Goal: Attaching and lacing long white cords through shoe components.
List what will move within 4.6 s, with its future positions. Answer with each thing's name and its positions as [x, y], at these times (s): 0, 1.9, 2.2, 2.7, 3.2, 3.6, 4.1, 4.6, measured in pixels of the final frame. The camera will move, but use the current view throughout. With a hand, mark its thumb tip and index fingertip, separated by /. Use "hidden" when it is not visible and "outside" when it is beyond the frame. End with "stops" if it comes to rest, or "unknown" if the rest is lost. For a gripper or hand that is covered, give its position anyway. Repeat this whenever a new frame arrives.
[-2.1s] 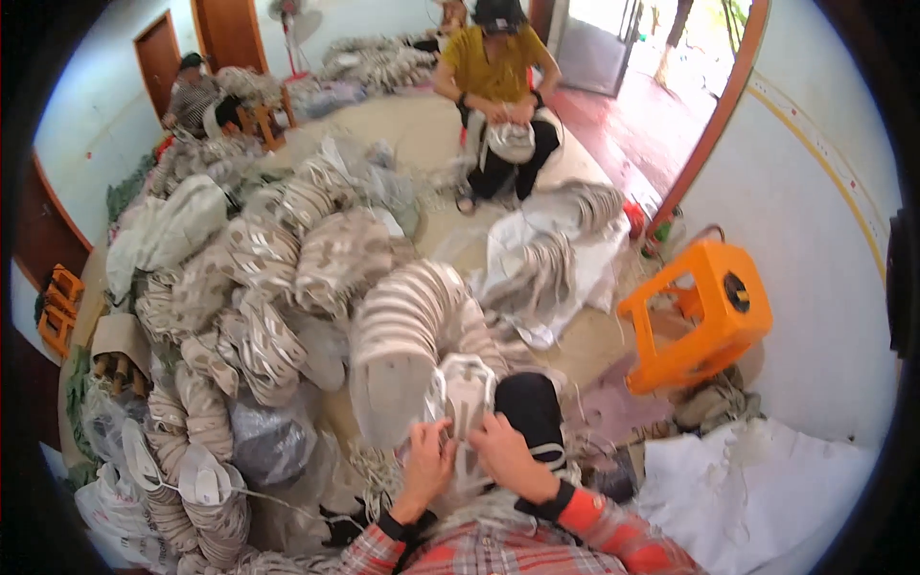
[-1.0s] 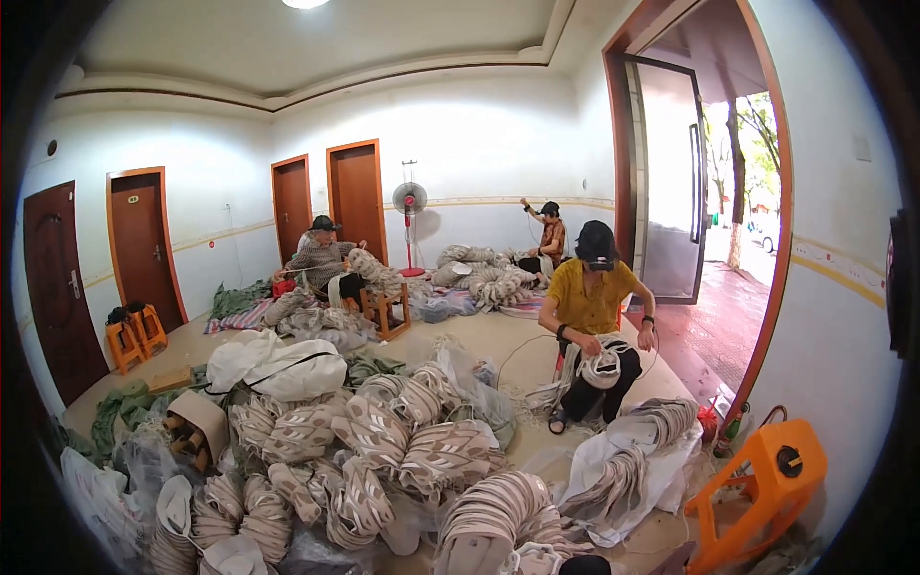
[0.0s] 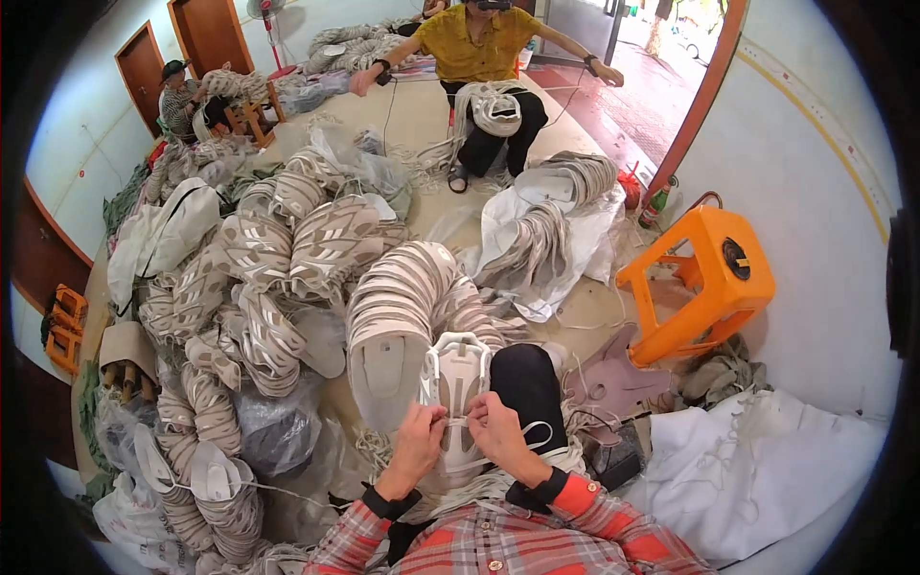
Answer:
long white shoelace: [457, 421] [405, 428] [437, 417] [456, 425] [464, 420] [496, 422] [528, 412] [478, 422]
left hand: [444, 425]/[442, 414] [145, 403]/[139, 400] [503, 394]/[500, 372] [396, 407]/[403, 410] [457, 431]/[444, 403] [450, 473]/[447, 456] [425, 494]/[417, 465] [468, 433]/[474, 421]
right hand: [473, 419]/[476, 408] [676, 399]/[671, 393] [505, 446]/[504, 454] [651, 322]/[642, 294] [463, 433]/[466, 439] [550, 366]/[543, 371] [625, 310]/[616, 311] [488, 431]/[481, 425]

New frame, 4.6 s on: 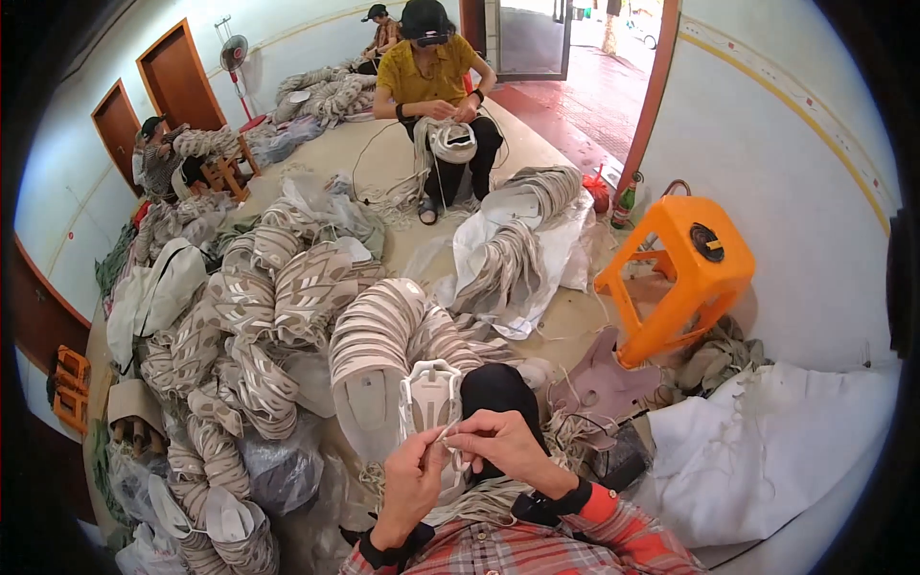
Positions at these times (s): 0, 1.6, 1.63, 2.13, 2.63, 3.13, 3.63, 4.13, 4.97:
beige and white shoe upper: [431, 414] [435, 434] [434, 435] [434, 430] [412, 433] [430, 431] [437, 424] [429, 415] [440, 448]
long white shoelace: [447, 434] [438, 294] [454, 314] [551, 367] [394, 435] [444, 440] [453, 444] [446, 436] [466, 449]
left hand: [439, 445]/[444, 434] [438, 437]/[437, 429] [437, 439]/[435, 432] [450, 449]/[437, 430] [211, 395]/[231, 417] [419, 423]/[425, 425] [441, 439]/[447, 430] [441, 435]/[452, 430] [451, 434]/[451, 433]
right hand: [457, 442]/[451, 436] [670, 336]/[647, 331] [678, 342]/[656, 337] [753, 438]/[740, 426] [763, 476]/[759, 463] [465, 414]/[465, 420] [463, 442]/[470, 443] [456, 440]/[459, 436] [464, 446]/[467, 437]

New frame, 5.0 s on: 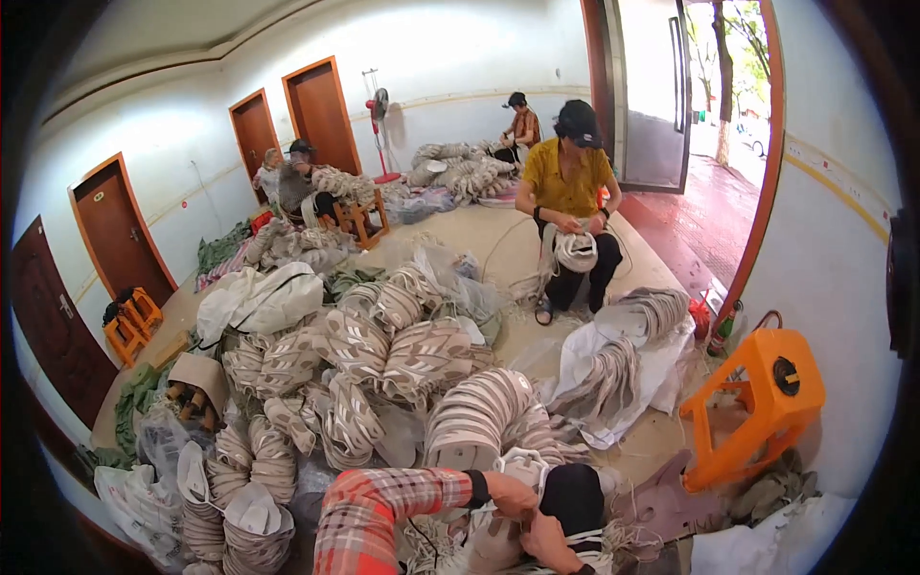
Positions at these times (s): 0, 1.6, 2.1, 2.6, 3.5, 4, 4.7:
beige and white shoe upper: [503, 520] [509, 503] [509, 503] [514, 497] [517, 495] [509, 504] [506, 502]
long white shoelace: [525, 528] [473, 476] [482, 474] [529, 514] [512, 515] [512, 512] [492, 481]
left hand: [516, 512]/[516, 511] [302, 319]/[313, 315] [300, 363]/[298, 349] [519, 521]/[529, 509] [510, 511]/[514, 504] [494, 495]/[496, 488] [441, 416]/[440, 423]
right hand: [525, 524]/[530, 518] [533, 549]/[542, 545] [540, 504]/[544, 502] [534, 522]/[537, 521] [521, 528]/[521, 526] [527, 537]/[531, 544] [530, 514]/[531, 510]

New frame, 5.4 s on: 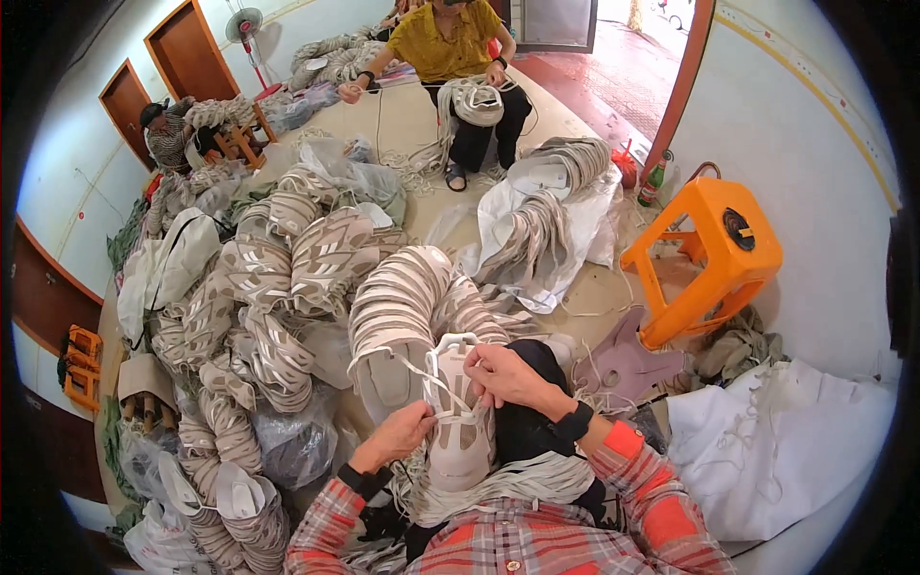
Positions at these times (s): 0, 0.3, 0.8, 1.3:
long white shoelace: [448, 402] [429, 422] [366, 430] [333, 497]
left hand: [431, 419]/[427, 416] [406, 435]/[406, 438] [271, 507]/[273, 510] [224, 506]/[227, 508]
right hand: [469, 369]/[470, 370] [426, 389]/[429, 387] [453, 341]/[461, 354] [447, 464]/[445, 462]

